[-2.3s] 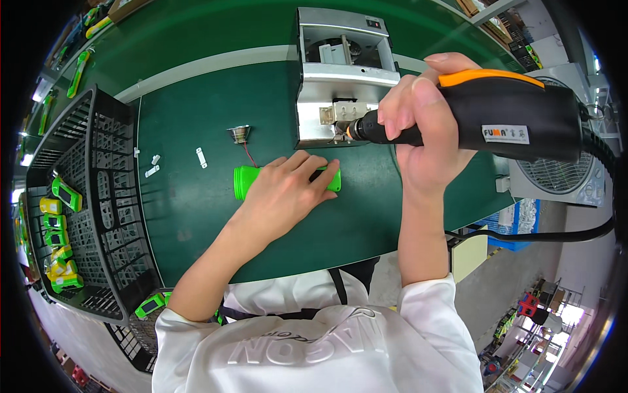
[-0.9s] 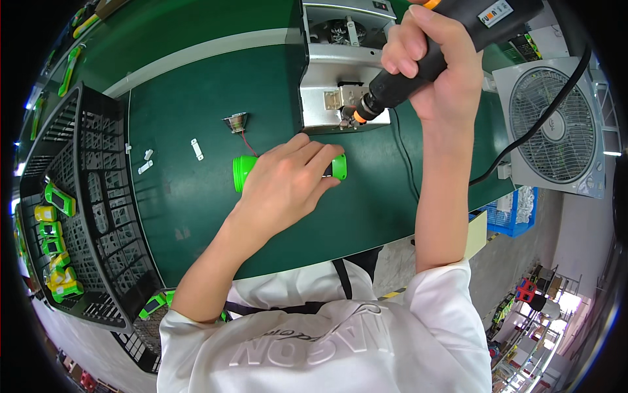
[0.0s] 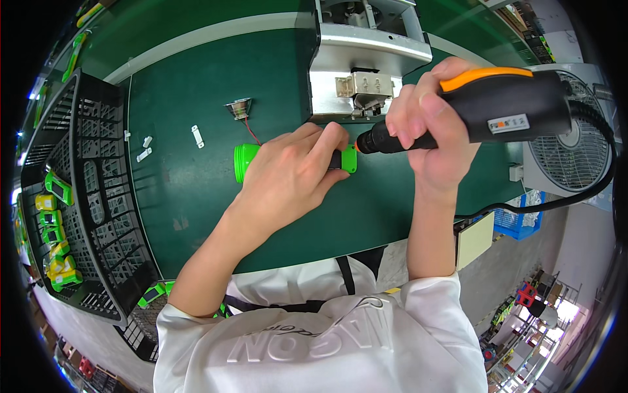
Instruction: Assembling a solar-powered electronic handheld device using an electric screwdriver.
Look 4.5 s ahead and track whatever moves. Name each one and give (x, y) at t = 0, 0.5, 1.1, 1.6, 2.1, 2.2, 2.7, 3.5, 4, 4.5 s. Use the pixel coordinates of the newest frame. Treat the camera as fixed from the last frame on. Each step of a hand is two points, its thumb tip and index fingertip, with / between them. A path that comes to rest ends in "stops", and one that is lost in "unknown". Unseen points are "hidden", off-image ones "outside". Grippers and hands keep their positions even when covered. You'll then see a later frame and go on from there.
black and orange electric screwdriver: (471, 116) (464, 138) (517, 137) (490, 22) (516, 166) (513, 164) (510, 170) (511, 171) (513, 166) (515, 181)
left hand: (339, 173)/(337, 146) (338, 172)/(333, 146) (342, 178)/(340, 156) (347, 168)/(353, 143) (337, 178)/(341, 158) (337, 176)/(341, 156) (336, 172)/(342, 144) (367, 219)/(395, 203) outside/(520, 380) (400, 277)/(426, 260)
right hand: (427, 99)/(433, 65) (393, 129)/(420, 106) (513, 104)/(521, 64) (439, 0)/outside (471, 160)/(490, 135) (467, 158)/(488, 135) (462, 165)/(483, 141) (481, 157)/(495, 136) (488, 154)/(503, 131) (488, 163)/(503, 138)

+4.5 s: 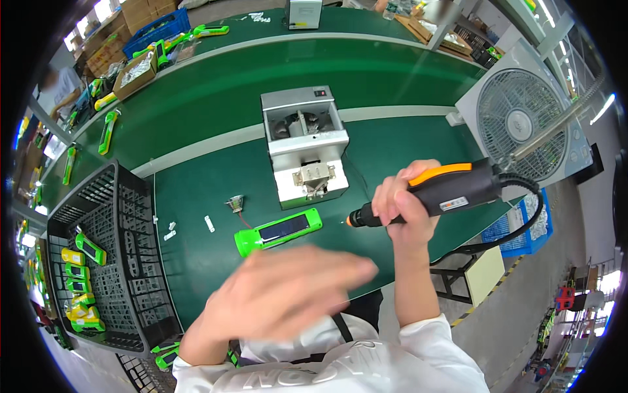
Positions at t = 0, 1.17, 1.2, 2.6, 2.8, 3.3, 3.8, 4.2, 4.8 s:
black and orange electric screwdriver: (432, 196) (344, 196) (343, 196) (379, 153) (367, 161) (364, 178) (396, 206) (425, 150) (425, 150)
green and yellow solar flashlight: (280, 231) (279, 228) (280, 228) (291, 230) (286, 231) (283, 241) (284, 252) (291, 259) (303, 258)
left hand: (337, 291)/(351, 274) (306, 231)/(303, 210) unknown
right hand: (398, 193)/(409, 168) (361, 193)/(370, 164) (359, 194)/(369, 166) (381, 134)/(380, 100) (366, 142)/(362, 110) (401, 160)/(396, 114) (439, 230)/(423, 164) (381, 249)/(383, 247) (301, 243)/(289, 221)

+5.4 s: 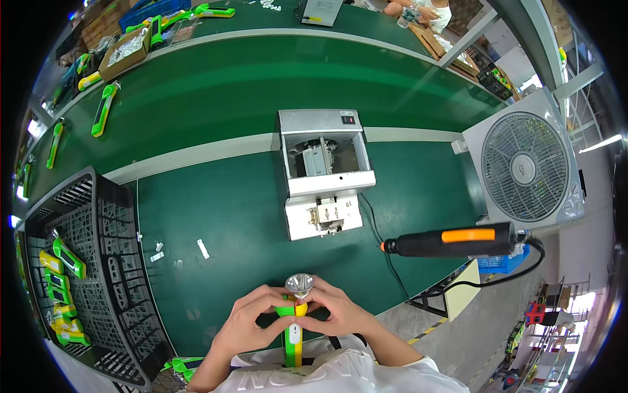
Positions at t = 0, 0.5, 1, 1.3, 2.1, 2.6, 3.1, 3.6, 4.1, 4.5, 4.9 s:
green and yellow solar flashlight: (293, 332) (295, 339) (296, 342) (293, 333) (305, 270) (299, 290) (311, 302) (308, 290) (314, 287) stops
left hand: (292, 319)/(292, 304) (297, 331)/(293, 317) (298, 332)/(293, 315) (297, 326)/(287, 295) (272, 266)/(271, 232) (279, 303)/(281, 262) (270, 283)/(270, 277) (265, 276)/(265, 270) (272, 274)/(271, 268) (275, 295)/(281, 280) (268, 300)/(273, 285)
right hand: (300, 320)/(296, 301) (299, 322)/(307, 316) (300, 322)/(306, 318) (293, 312)/(296, 306) (301, 283)/(305, 248) (295, 303)/(294, 271) (296, 317)/(296, 283) (293, 300)/(294, 289) (299, 297)/(307, 286) (296, 306)/(306, 286) (277, 304)/(287, 286)

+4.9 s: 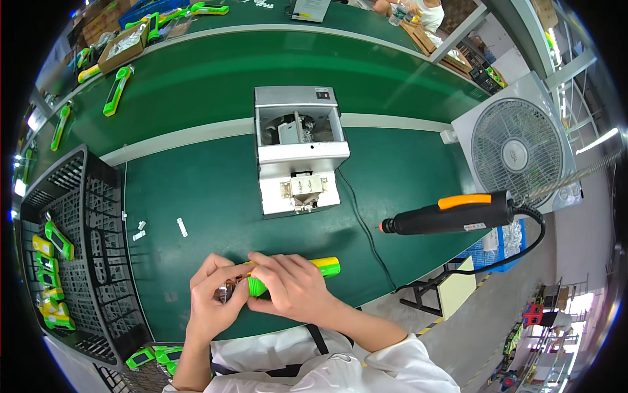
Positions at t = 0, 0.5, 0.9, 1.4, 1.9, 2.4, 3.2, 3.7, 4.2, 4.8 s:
black and orange electric screwdriver: (451, 215) (451, 215) (451, 215) (451, 215) (451, 215) (451, 215) (451, 215) (451, 215) (436, 209) (437, 212)
green and yellow solar flashlight: (293, 274) (292, 277) (292, 275) (291, 277) (292, 272) (285, 278) (281, 269) (275, 262) (273, 263) (271, 267)
left hand: (243, 285)/(248, 268) (244, 286)/(247, 273) (243, 287)/(249, 275) (242, 287)/(246, 278) (246, 283)/(251, 274) (245, 300)/(251, 274) (258, 285)/(252, 262) (282, 277)/(286, 254) (292, 276)/(299, 251) (286, 280)/(295, 254)
right hand: (253, 290)/(261, 268) (249, 291)/(255, 272) (253, 290)/(256, 275) (249, 292)/(253, 277) (258, 284)/(265, 277) (255, 288)/(266, 277) (292, 270)/(297, 253) (419, 236)/(433, 220) (440, 211)/(438, 177) (468, 195)/(465, 175)

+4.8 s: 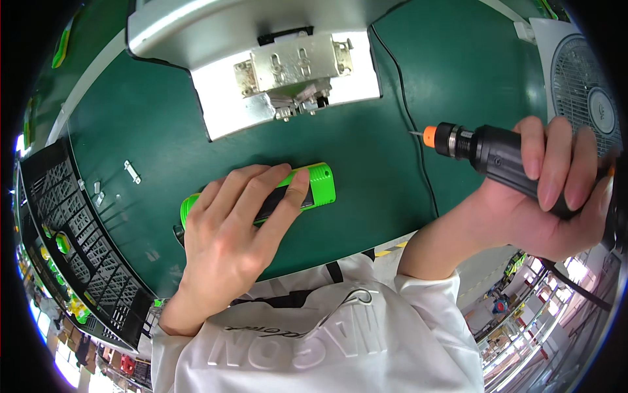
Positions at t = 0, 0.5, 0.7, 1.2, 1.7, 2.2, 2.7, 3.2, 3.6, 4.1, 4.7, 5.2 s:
black and orange electric screwdriver: (549, 172) (533, 178) (539, 199) (577, 217) (575, 287) hidden hidden hidden hidden hidden hidden hidden
green and yellow solar flashlight: (260, 199) (258, 196) (261, 195) (281, 180) (279, 179) (279, 177) (280, 175) (281, 175) (281, 174) (267, 183) (273, 194) (273, 194)
left hand: (286, 213)/(296, 179) (308, 205)/(311, 174) (314, 202)/(319, 172) (262, 203)/(266, 171) (252, 202)/(259, 179) (256, 201)/(259, 179) (259, 200)/(257, 183) (263, 202)/(259, 180) (263, 201)/(258, 179) (268, 195)/(254, 175) (310, 184)/(303, 180) (301, 192)/(292, 199)

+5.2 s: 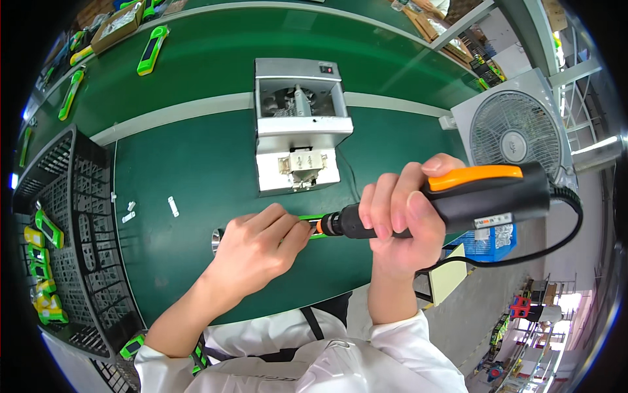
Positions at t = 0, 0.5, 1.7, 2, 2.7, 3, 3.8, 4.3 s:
black and orange electric screwdriver: (446, 203) (415, 206) (340, 201) (333, 218) (347, 230) (350, 234) (344, 237) (348, 258)
green and yellow solar flashlight: (289, 231) (289, 231) (272, 227) (276, 227) stops
left hand: (298, 232)/(295, 232) (297, 224)/(293, 222) (278, 241)/(264, 198) (275, 241)/(266, 200) (274, 242)/(270, 234) (274, 241)/(268, 235) (272, 242)/(277, 214) (273, 245)/(280, 208)
right hand: (409, 196)/(430, 157) (407, 194)/(418, 151) (336, 203)/(343, 144) (336, 235)/(343, 174) (355, 241)/(367, 188) (358, 245)/(371, 194) (338, 239)/(349, 189) (292, 258)/(320, 234)

